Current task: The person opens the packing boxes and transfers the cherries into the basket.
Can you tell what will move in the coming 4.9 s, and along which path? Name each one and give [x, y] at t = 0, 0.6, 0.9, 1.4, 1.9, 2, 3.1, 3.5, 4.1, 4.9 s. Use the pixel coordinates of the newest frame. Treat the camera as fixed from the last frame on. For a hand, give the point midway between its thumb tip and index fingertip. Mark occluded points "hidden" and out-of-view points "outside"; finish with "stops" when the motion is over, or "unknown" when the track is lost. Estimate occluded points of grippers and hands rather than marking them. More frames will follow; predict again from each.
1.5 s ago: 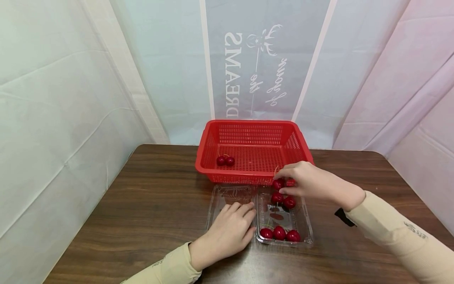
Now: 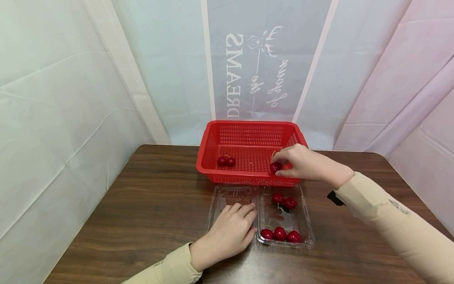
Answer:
dark red cherry: [276, 167] [274, 160] [272, 158] [267, 153] [263, 151] [262, 150] [254, 148] [250, 149] [249, 149] [245, 149]
right hand: [278, 171] [277, 163] [274, 161] [270, 157] [265, 154] [264, 153] [256, 151] [252, 151] [251, 151] [246, 151]

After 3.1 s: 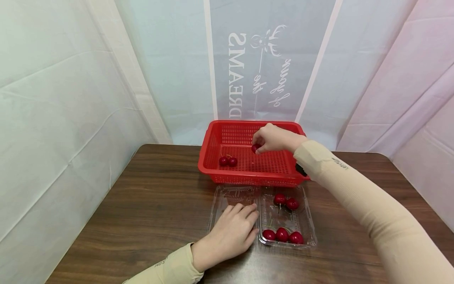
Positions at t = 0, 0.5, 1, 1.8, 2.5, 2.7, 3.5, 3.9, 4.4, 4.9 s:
dark red cherry: [256, 148] [252, 149] [252, 149] [247, 149] [244, 152] [244, 153] [243, 157] [242, 159] stops
right hand: [258, 151] [255, 152] [254, 152] [249, 151] [247, 154] [246, 154] [245, 157] [245, 159] stops

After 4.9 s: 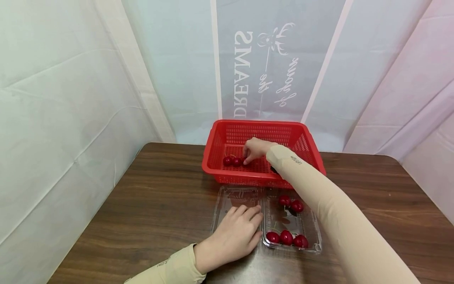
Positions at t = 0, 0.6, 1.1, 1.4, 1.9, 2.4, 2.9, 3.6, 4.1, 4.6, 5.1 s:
right hand: [247, 162] [247, 162] [246, 160] [247, 157] [248, 155] [251, 151] [255, 150] [264, 156] [271, 160] [277, 166] [284, 175]

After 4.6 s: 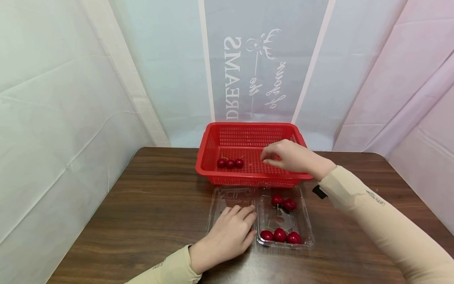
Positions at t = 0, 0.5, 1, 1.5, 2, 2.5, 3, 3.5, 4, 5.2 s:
right hand: [267, 165] [273, 174] [279, 184] [282, 194] [284, 208] [282, 219] [283, 231] [286, 239] stops

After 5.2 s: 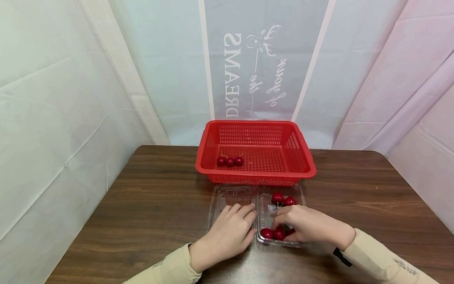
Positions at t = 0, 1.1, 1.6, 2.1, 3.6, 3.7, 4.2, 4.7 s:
dark red cherry: [279, 234] [279, 229] [281, 221] [282, 214] [280, 195] [280, 194] [278, 185] [277, 179]
right hand: [284, 240] [282, 234] [283, 225] [286, 220] [285, 199] [285, 198] [282, 188] [281, 182]

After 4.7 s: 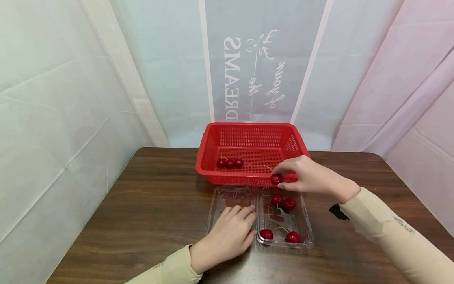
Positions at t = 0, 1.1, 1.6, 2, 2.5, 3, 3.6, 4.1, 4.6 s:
dark red cherry: [277, 179] [275, 166] [272, 161] [268, 158] [263, 155] [257, 151] [253, 150] [250, 151] [248, 149]
right hand: [280, 182] [279, 168] [275, 163] [271, 160] [265, 158] [261, 154] [256, 153] [253, 153] [251, 151]

